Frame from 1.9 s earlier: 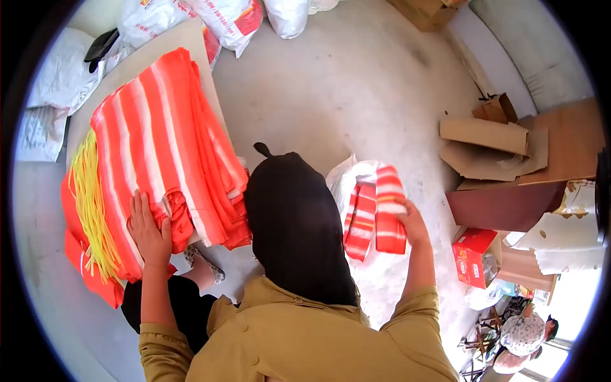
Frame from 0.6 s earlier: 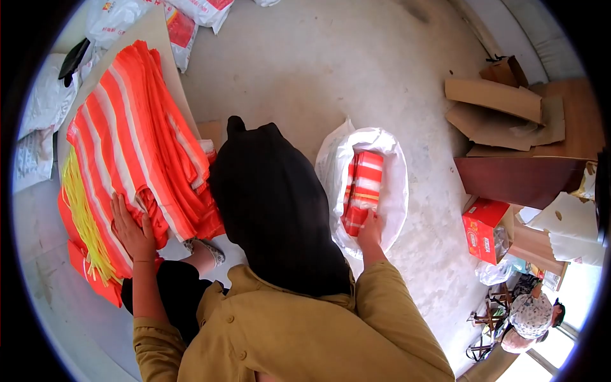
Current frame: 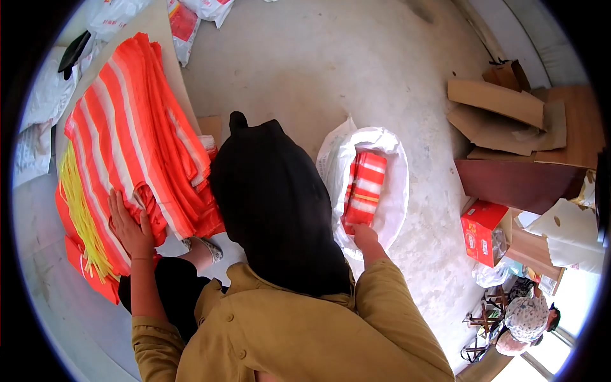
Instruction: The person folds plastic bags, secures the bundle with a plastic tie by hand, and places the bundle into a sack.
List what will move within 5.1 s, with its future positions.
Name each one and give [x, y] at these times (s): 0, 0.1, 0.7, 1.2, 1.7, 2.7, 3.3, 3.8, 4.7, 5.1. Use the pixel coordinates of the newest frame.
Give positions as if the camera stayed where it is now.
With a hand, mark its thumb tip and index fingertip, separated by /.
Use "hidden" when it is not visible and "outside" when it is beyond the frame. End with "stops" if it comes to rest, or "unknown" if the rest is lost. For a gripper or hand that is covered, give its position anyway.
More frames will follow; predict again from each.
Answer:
batch of red-and-white striped plastic bags: [130, 141] [130, 141] [130, 141] [130, 141] [130, 141] [130, 141] [127, 131] [122, 143] stops
left hand: [139, 208]/[117, 190] [139, 207]/[117, 191] [143, 207]/[116, 190] [126, 217]/[109, 198] [100, 216]/[89, 196] [96, 209]/[84, 192] [86, 206]/[85, 194] [65, 222]/[73, 202] [96, 250]/[84, 227] [89, 231]/[80, 215]
right hand: [353, 231]/[352, 229] [354, 227]/[354, 221] [354, 210]/[369, 190] [348, 136]/[362, 116] [117, 197]/[98, 178] [121, 212]/[116, 211] [107, 197]/[99, 189] [101, 188]/[101, 177] [114, 201]/[105, 202] [128, 211]/[119, 216]

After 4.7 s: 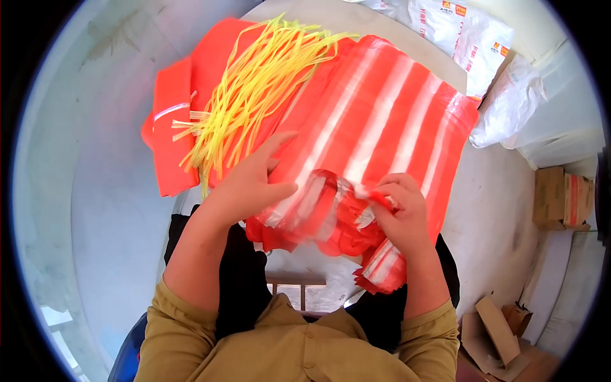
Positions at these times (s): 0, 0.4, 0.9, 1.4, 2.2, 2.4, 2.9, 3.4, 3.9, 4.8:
batch of red-and-white striped plastic bags: [368, 134] [372, 132] [376, 131] [375, 130] [378, 135] [379, 134] [383, 135] stops
left hand: [289, 188]/[292, 139] [318, 171]/[321, 137] [350, 174]/[357, 158] [356, 200]/[357, 190] [364, 179]/[358, 176] [362, 173]/[356, 174] [360, 165]/[357, 175] [361, 165]/[358, 175] [361, 165]/[359, 175] [358, 172]/[354, 177]
right hand: [376, 201]/[374, 191] [368, 220]/[362, 214] [368, 220]/[369, 216] [389, 174]/[387, 166] [434, 194]/[431, 183] [447, 207]/[445, 196] [446, 213]/[444, 198] [445, 212]/[442, 197] [438, 239]/[422, 222] [422, 259]/[410, 247]

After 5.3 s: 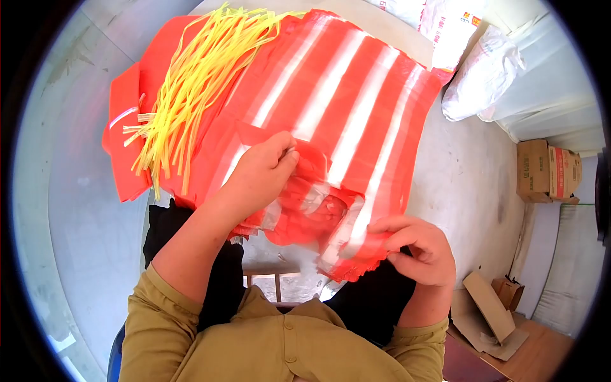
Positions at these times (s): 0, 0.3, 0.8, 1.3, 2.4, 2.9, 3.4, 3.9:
left hand: [293, 154]/[288, 161] [295, 154]/[288, 159] [298, 157]/[288, 159] [295, 156]/[290, 162] [300, 165]/[294, 166] [299, 188]/[307, 178] [296, 197]/[295, 189] [294, 200]/[294, 192]
right hand: [393, 257]/[382, 247] [410, 207]/[406, 173] [420, 187]/[425, 154] [409, 179]/[408, 149] [406, 182]/[402, 155] [364, 171]/[349, 153] [346, 165]/[333, 137] [320, 159]/[312, 137]

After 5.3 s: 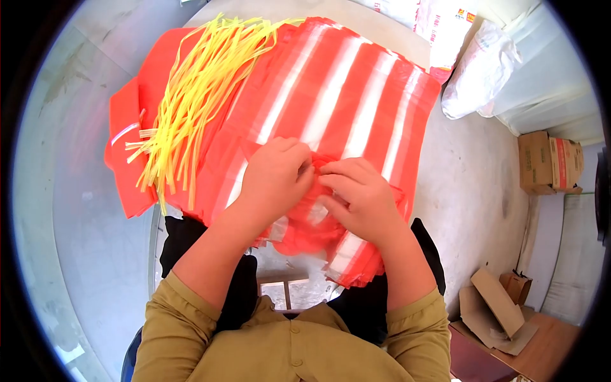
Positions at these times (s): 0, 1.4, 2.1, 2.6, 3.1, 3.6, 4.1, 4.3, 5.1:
batch of red-and-white striped plastic bags: [336, 115] [332, 130] [325, 135] [328, 136] [337, 135] [337, 132] [332, 146] [332, 144] [339, 147]
left hand: [308, 167]/[300, 166] [267, 175]/[265, 164] [267, 151]/[255, 152] [248, 153]/[240, 145] [250, 186]/[261, 151] [234, 164]/[244, 147] [247, 130]/[240, 132] [247, 129]/[244, 129] [273, 165]/[275, 137]
right hand: [326, 197]/[324, 177] [358, 194]/[355, 191] [385, 186]/[389, 160] [398, 197]/[395, 193] [393, 213]/[392, 189] [408, 197]/[403, 185] [405, 157]/[406, 150] [402, 152]/[404, 146] [397, 181]/[408, 154]

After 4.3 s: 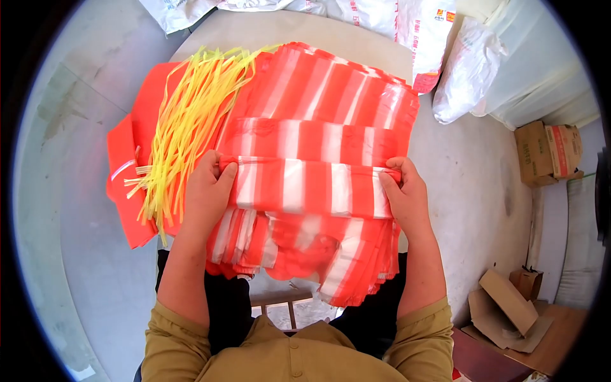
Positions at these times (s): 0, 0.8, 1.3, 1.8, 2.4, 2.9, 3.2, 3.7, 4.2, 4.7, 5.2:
batch of red-and-white striped plastic bags: [311, 172] [315, 177] [312, 173] [315, 189] [323, 176] [323, 171] [320, 168] [346, 198] [345, 198] [346, 192] [343, 188]
left hand: [231, 164]/[228, 164] [255, 199]/[252, 173] [237, 197]/[247, 165] [231, 182]/[228, 178] [291, 200]/[299, 163] [281, 183]/[296, 159] [266, 175]/[273, 156] [303, 228]/[307, 202] [293, 237]/[293, 194] [293, 225]/[308, 183] [288, 217]/[307, 189]
right hand: [383, 172]/[386, 164] [377, 202]/[385, 175] [379, 208]/[366, 176] [397, 200]/[390, 192] [367, 181]/[374, 151] [351, 186]/[338, 166] [392, 182]/[385, 163] [412, 161]/[419, 138] [377, 202]/[363, 177] [334, 235]/[333, 220] [322, 224]/[325, 213]

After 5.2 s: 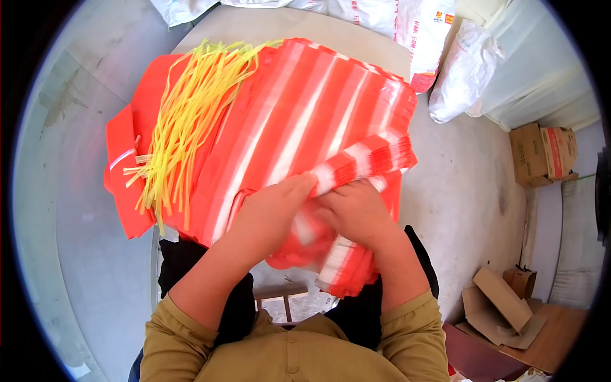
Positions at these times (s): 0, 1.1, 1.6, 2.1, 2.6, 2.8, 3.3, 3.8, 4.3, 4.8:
batch of red-and-white striped plastic bags: [344, 177] [345, 178] [329, 186] [327, 186] [331, 188] [335, 193] [337, 202] [331, 183] [317, 179] [325, 178]
left hand: [290, 204]/[308, 177] [313, 252]/[321, 197] [266, 220]/[274, 204] [252, 209]/[260, 203] [269, 205]/[277, 192] [284, 226]/[290, 191] [293, 256]/[316, 215] [315, 263]/[333, 231] [210, 170]/[211, 168] [179, 171]/[175, 173]
right hand: [322, 212]/[325, 202] [333, 191]/[336, 154] [334, 181]/[337, 150] [317, 233]/[294, 209] [319, 237]/[293, 216] [316, 248]/[292, 224] [360, 219]/[362, 180] [329, 191]/[355, 148] [319, 193]/[343, 148] [326, 188]/[352, 144]

